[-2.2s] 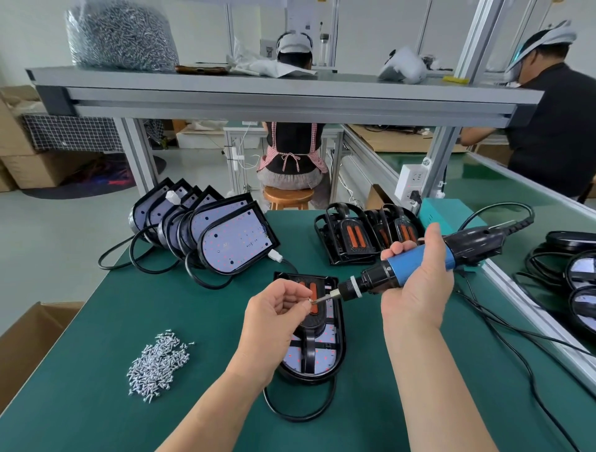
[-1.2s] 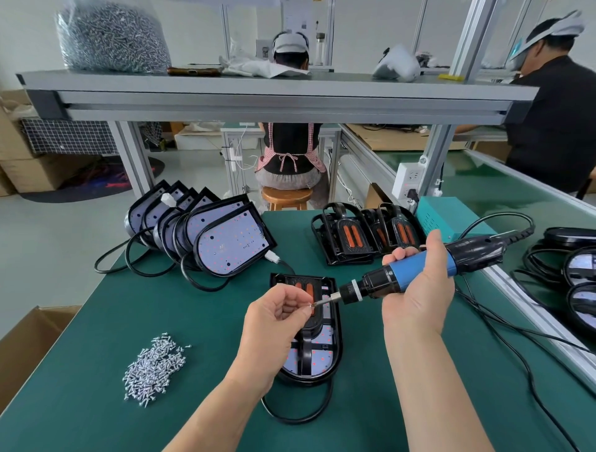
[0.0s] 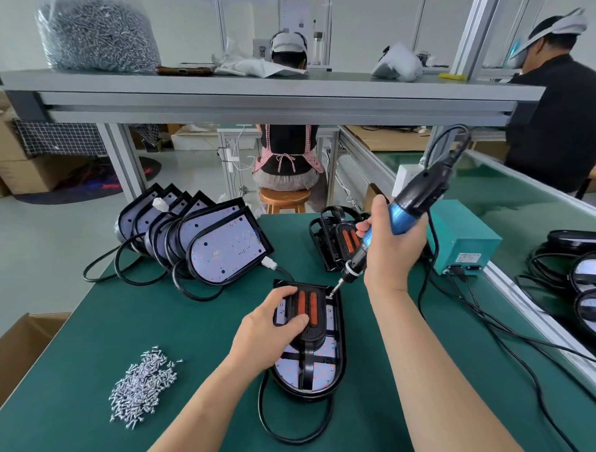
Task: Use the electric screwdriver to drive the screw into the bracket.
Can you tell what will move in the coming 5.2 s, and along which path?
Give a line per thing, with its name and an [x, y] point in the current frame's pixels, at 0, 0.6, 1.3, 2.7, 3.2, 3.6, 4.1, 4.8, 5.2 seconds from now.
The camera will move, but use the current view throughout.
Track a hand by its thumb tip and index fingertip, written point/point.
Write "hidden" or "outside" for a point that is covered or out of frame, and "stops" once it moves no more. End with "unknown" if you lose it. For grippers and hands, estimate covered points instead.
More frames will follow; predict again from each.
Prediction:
blue and black electric screwdriver: [397, 219] [387, 221] [373, 218] [426, 303] [422, 316] [414, 316] [415, 298] [409, 294] [408, 296]
left hand: [305, 314]/[300, 290] [307, 316]/[300, 290] [305, 315]/[299, 290] [251, 319]/[249, 305] [173, 351]/[180, 352] [188, 342]/[190, 347] [296, 363]/[300, 349] [296, 362]/[301, 344] [292, 366]/[305, 355]
right hand: [379, 197]/[390, 200] [367, 202]/[378, 208] [352, 213]/[363, 210] [442, 274]/[429, 284] [432, 286]/[417, 297] [424, 283]/[410, 295] [424, 260]/[412, 271] [415, 257]/[410, 263] [412, 261]/[408, 267]

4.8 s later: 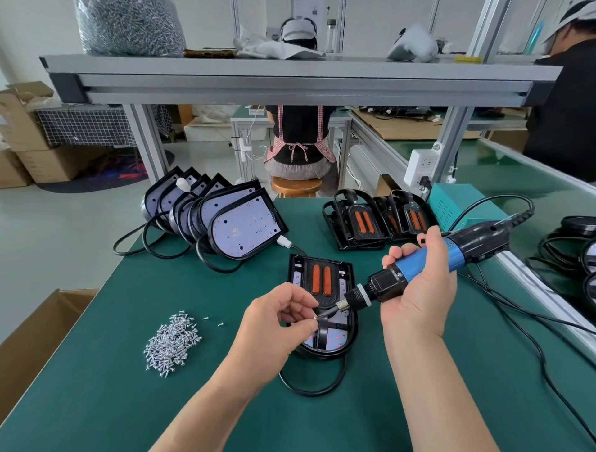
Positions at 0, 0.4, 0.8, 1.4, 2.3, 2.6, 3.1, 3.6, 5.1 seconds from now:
blue and black electric screwdriver: [419, 263] [418, 265] [420, 267] [437, 257] [411, 235] [403, 233] [397, 229] [385, 232] [410, 278]
small silver screw: [316, 318] [318, 320] [320, 321] [340, 313] [349, 315] [350, 313] [346, 320] hidden hidden
left hand: [312, 323]/[318, 305] [309, 326]/[321, 314] [310, 325]/[324, 306] [312, 301]/[283, 286] [324, 296]/[293, 305] stops
right hand: [426, 227]/[421, 235] [423, 232]/[419, 239] [423, 234]/[422, 241] [433, 226]/[438, 234] [388, 216]/[395, 223] [379, 215]/[385, 220] [371, 218]/[378, 221] [356, 226]/[366, 230] [418, 249]/[404, 262]

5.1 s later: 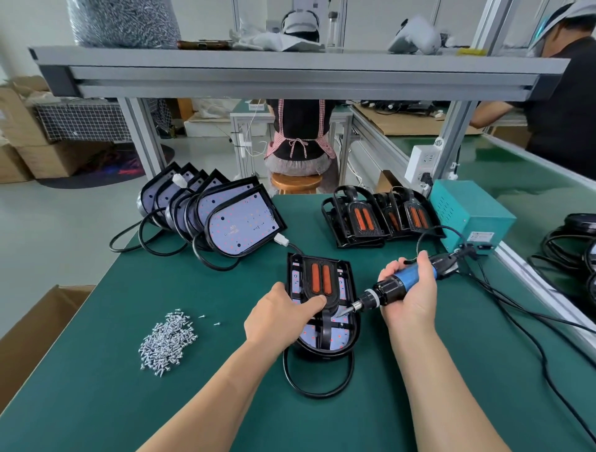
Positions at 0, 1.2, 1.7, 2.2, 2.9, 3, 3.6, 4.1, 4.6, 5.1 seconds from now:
blue and black electric screwdriver: [410, 277] [406, 279] [411, 278] [403, 257] [400, 260] [400, 260] [400, 266] [396, 267] [391, 241] [376, 229]
small silver screw: hidden hidden [275, 304] [305, 304] [306, 308] [306, 309] [304, 306] [299, 310] [307, 309] [307, 315]
left hand: [322, 293]/[292, 302] [214, 320]/[216, 321] [273, 311]/[275, 303] [302, 310]/[304, 303] [304, 313]/[306, 305] [306, 314]/[306, 306] [299, 308]/[309, 288] [297, 312]/[300, 277] [330, 317]/[277, 277] [341, 323]/[282, 278]
right hand: [418, 247]/[404, 260] [412, 250]/[397, 262] [417, 248]/[404, 260] [402, 224]/[400, 234] [398, 228]/[400, 237] [398, 228]/[400, 237] [397, 236]/[400, 246] [391, 239]/[397, 247] [381, 215]/[389, 222] [348, 212]/[361, 213]

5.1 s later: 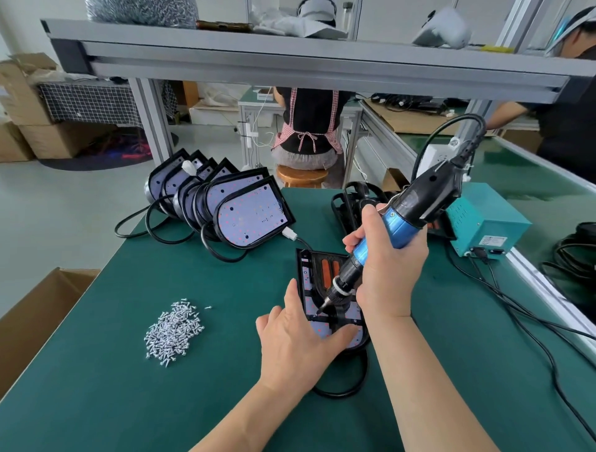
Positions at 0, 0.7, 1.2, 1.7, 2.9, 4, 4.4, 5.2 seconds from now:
blue and black electric screwdriver: [395, 228] [355, 218] [355, 222] [358, 222] [423, 260] [425, 255] [423, 254] [420, 251]
left hand: [352, 322]/[291, 273] [351, 325]/[304, 284] [349, 323]/[303, 291] [351, 324]/[305, 289] [205, 300]/[210, 300] [317, 312]/[320, 304] [313, 311]/[322, 294] [312, 311]/[324, 279]
right hand: [367, 209]/[379, 211] [324, 205]/[338, 204] [326, 213]/[340, 215] [327, 215]/[336, 208] [418, 227]/[424, 236] [422, 221]/[426, 228] [418, 220]/[426, 227] [411, 224]/[421, 228]

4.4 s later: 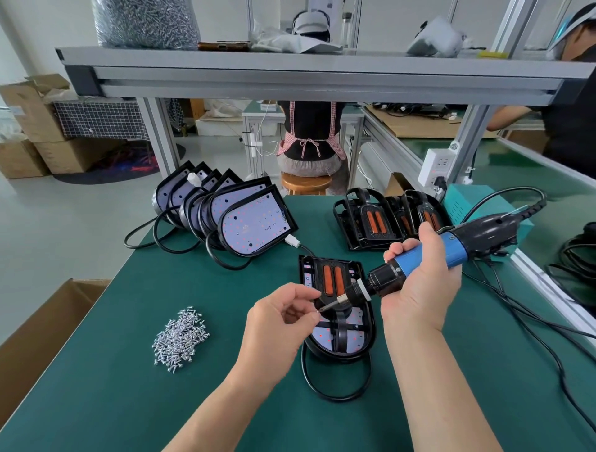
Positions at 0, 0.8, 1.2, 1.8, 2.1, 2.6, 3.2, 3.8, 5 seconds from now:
blue and black electric screwdriver: [421, 258] [418, 255] [414, 238] [403, 190] [365, 183] [345, 191] [343, 193] [343, 194] [367, 179]
small silver screw: [319, 311] [320, 316] [320, 316] [320, 271] [308, 273] [306, 276] [307, 276] [307, 276] [304, 272]
left hand: [314, 316]/[322, 300] [314, 317]/[324, 284] [314, 319]/[315, 283] [329, 286]/[292, 263] [334, 287]/[300, 288] [333, 286]/[299, 278] [333, 286]/[299, 277] [333, 286]/[299, 277] [316, 283]/[299, 259]
right hand: [415, 225]/[423, 231] [409, 229]/[418, 233] [390, 215]/[401, 223] [380, 171]/[393, 178] [339, 170]/[351, 173] [319, 179]/[330, 179] [318, 183]/[329, 183] [317, 183]/[328, 183] [339, 165]/[351, 165]

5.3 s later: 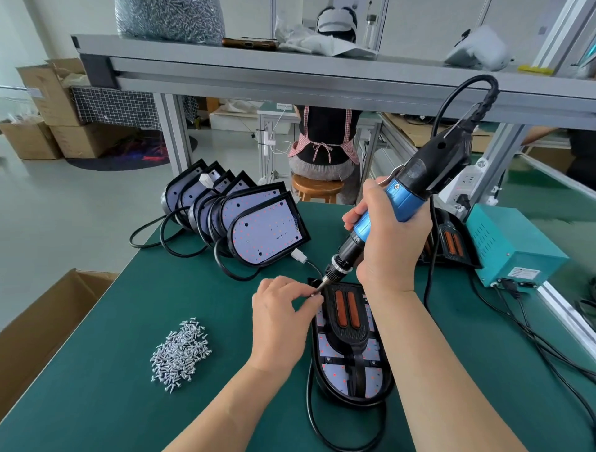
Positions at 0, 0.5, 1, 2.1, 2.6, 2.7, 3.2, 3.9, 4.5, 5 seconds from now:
blue and black electric screwdriver: [398, 202] [394, 206] [399, 205] [405, 205] [407, 206] [406, 208] [406, 211] [404, 213] [391, 205] [380, 208]
left hand: [319, 292]/[319, 291] [319, 298]/[317, 298] [320, 297]/[317, 297] [323, 298]/[320, 300] [324, 299]/[318, 301] [323, 300]/[318, 303] [322, 303]/[315, 307] [325, 306]/[317, 311] [342, 300]/[306, 281] [342, 302]/[318, 288]
right hand: [368, 184]/[379, 188] [364, 190]/[377, 192] [369, 190]/[381, 192] [375, 189]/[387, 192] [377, 188]/[388, 193] [376, 190]/[388, 193] [376, 192]/[389, 197] [377, 196]/[390, 200] [368, 190]/[380, 194] [357, 194]/[369, 197]

